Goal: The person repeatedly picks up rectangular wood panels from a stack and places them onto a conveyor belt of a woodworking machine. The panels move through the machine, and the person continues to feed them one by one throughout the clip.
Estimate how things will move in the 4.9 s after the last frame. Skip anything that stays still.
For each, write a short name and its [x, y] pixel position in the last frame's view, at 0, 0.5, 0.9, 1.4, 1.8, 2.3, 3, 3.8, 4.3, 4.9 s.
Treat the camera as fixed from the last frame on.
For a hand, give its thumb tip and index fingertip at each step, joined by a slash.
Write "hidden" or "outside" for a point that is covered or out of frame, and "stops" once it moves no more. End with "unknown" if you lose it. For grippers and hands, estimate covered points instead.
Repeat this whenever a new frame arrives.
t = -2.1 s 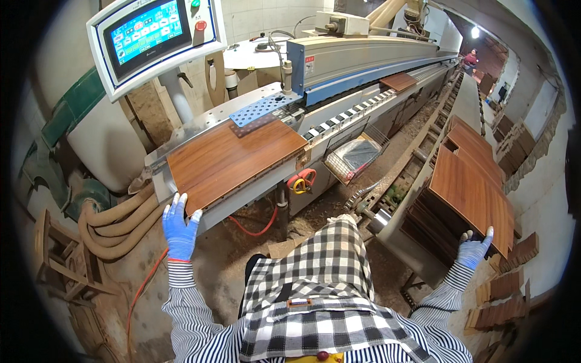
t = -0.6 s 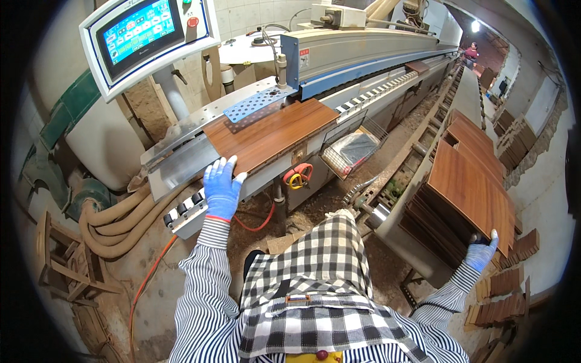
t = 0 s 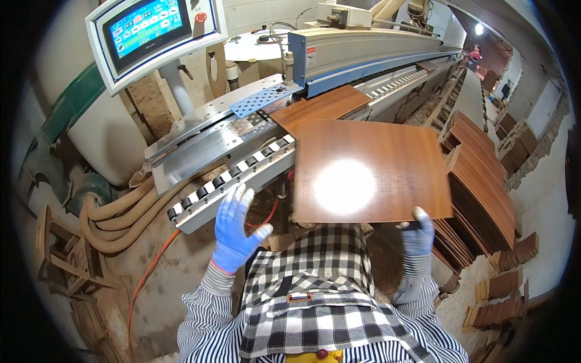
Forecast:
brown wood panel: [370, 171] [245, 170] [245, 149] [258, 148] [252, 146] [238, 151] [240, 147] [259, 140] [293, 123] [427, 72]
brown wood panel: [481, 191] [481, 191] [481, 191] [487, 191] [486, 192] [478, 194] [476, 195] [475, 195] [474, 193] [328, 178]
left hand: [270, 225]/[249, 191] [214, 231]/[192, 209] [207, 198]/[187, 182] [203, 195]/[185, 179] [204, 197]/[185, 180] [208, 199]/[187, 182] [193, 206]/[185, 191] [218, 191]/[209, 174] [257, 166]/[249, 148] [272, 242]/[250, 205]
right hand: [418, 209]/[413, 201] [300, 184]/[290, 181] [406, 182]/[407, 169] [450, 177]/[451, 166] [440, 209]/[443, 201] [485, 216]/[478, 215] [491, 227]/[479, 225] [497, 232]/[488, 230] [492, 234]/[488, 233] [381, 202]/[376, 197]

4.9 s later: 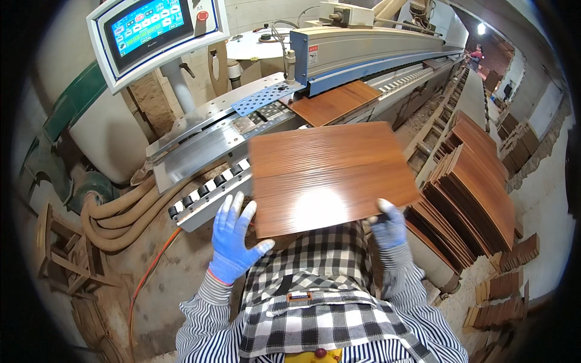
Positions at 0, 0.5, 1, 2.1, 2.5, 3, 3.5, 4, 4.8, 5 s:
brown wood panel: [329, 177] [236, 162] [236, 149] [236, 148] [239, 145] [240, 149] [241, 146] [274, 130] [332, 101] [332, 101]
brown wood panel: [484, 189] [484, 189] [486, 192] [483, 190] [476, 193] [474, 194] [473, 191] [473, 193] [331, 174] [258, 181]
left hand: [272, 241]/[250, 203] [210, 216]/[190, 196] [209, 197]/[187, 180] [207, 197]/[184, 180] [202, 198]/[183, 182] [190, 206]/[181, 190] [195, 204]/[185, 187] [240, 174]/[230, 156] [267, 242]/[246, 207] [234, 248]/[211, 222]
right hand: [382, 201]/[377, 196] [310, 180]/[301, 172] [452, 181]/[454, 163] [489, 210]/[481, 216] [482, 218]/[471, 218] [485, 224]/[481, 220] [493, 226]/[485, 224] [494, 226]/[487, 225] [383, 200]/[378, 192] [307, 187]/[301, 189]

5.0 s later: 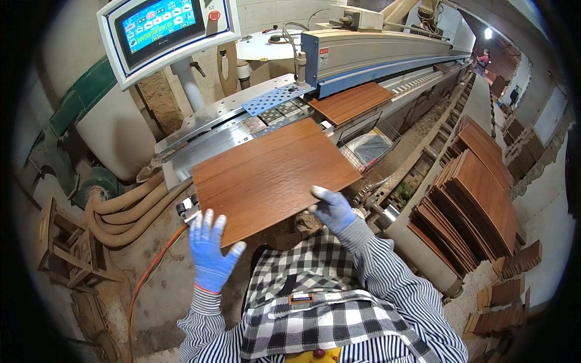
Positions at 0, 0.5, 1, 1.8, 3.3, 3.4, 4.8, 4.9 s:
brown wood panel: [272, 178] [240, 153] [245, 147] [242, 149] [267, 137] [269, 137] [363, 98] [363, 98]
brown wood panel: [487, 195] [487, 195] [489, 196] [490, 198] [478, 202] [478, 202] [260, 165] [252, 159]
left hand: [243, 244]/[221, 217] [212, 201]/[194, 184] [216, 195]/[195, 180] [215, 196]/[194, 180] [226, 187]/[213, 169] [230, 185]/[217, 166] [226, 224]/[204, 204] [222, 215]/[200, 196]
right hand: [319, 187]/[312, 188] [372, 183]/[370, 167] [458, 184]/[457, 173] [484, 218]/[474, 222] [499, 240]/[489, 237] [498, 241]/[489, 237] [311, 184]/[300, 179] [317, 183]/[308, 173]

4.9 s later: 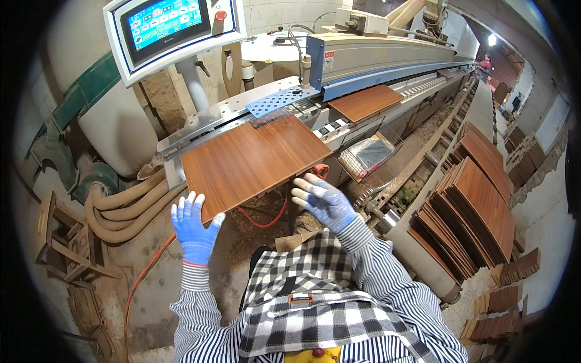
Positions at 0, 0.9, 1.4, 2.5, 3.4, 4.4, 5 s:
brown wood panel: [252, 162] [249, 148] [248, 148] [262, 148] [284, 134] [395, 92] [395, 92]
brown wood panel: [485, 201] [488, 201] [486, 200] [475, 208] [474, 207] [274, 177] [250, 151]
left hand: [221, 216]/[200, 197] [220, 194]/[197, 178] [219, 194]/[197, 178] [199, 199]/[192, 183] [251, 175]/[241, 156] [237, 241]/[216, 216] [212, 194]/[195, 176]
right hand: [317, 187]/[308, 176] [459, 194]/[458, 185] [487, 224]/[474, 225] [485, 237]/[478, 235] [490, 241]/[485, 242] [314, 192]/[306, 192] [435, 190]/[441, 175]

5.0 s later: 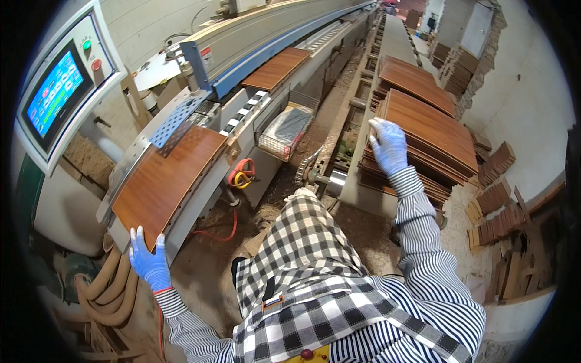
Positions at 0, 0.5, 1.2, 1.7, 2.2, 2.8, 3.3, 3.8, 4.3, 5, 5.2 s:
brown wood panel: [168, 182] [158, 188] [122, 237] [118, 243] [105, 230] [146, 177] [258, 56] stops
brown wood panel: [431, 129] [430, 132] [414, 116] [407, 121] [419, 133] [423, 135] [408, 138] [200, 201] [142, 206] [141, 196] [140, 197]
left hand: [160, 237]/[139, 228] [160, 237]/[138, 229] [172, 226]/[145, 221] [166, 231]/[142, 224] [158, 248]/[143, 238] [173, 221]/[155, 209] [197, 194]/[182, 175] [226, 264]/[193, 242] [169, 249]/[146, 240] [164, 238]/[141, 231] [165, 238]/[141, 231]
right hand: [370, 137]/[370, 120] [389, 131]/[388, 125] [440, 140]/[434, 132] [442, 149]/[440, 142] [449, 158]/[440, 157] [460, 164]/[452, 163] [442, 171]/[440, 170] [299, 180]/[293, 180] [264, 175]/[254, 164] [397, 134]/[390, 125] [396, 152]/[395, 142]

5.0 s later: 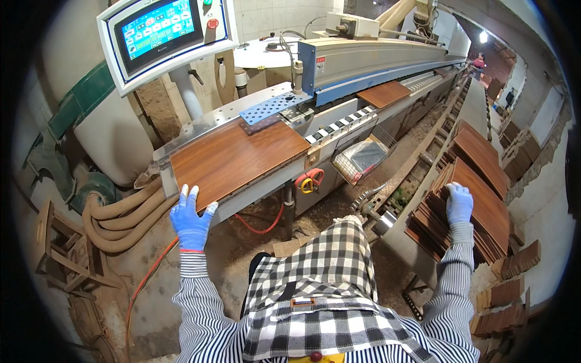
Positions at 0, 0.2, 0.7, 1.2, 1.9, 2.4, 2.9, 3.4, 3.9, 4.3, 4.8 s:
brown wood panel: [238, 158] [237, 157] [235, 158] [237, 157] [244, 156] [280, 139] [346, 110] stops
brown wood panel: [481, 200] [479, 199] [480, 199] [471, 205] [471, 206] [471, 207] [447, 201] [287, 191] [240, 164] [243, 156] [243, 155]
left hand: [213, 205]/[193, 189] [214, 206]/[193, 190] [214, 206]/[193, 189] [200, 212]/[187, 195] [197, 213]/[187, 198] [236, 190]/[225, 172] [265, 190]/[258, 168] [253, 257]/[230, 226] [215, 213]/[196, 192] [218, 203]/[195, 185] [216, 204]/[194, 186]
right hand: [452, 197]/[449, 187] [447, 212]/[448, 203] [483, 222]/[475, 226] [480, 231]/[470, 231] [483, 235]/[471, 234] [490, 240]/[482, 239] [468, 237]/[465, 235] [341, 201]/[335, 202] [371, 188]/[370, 175] [446, 194]/[443, 182] [441, 214]/[442, 206]

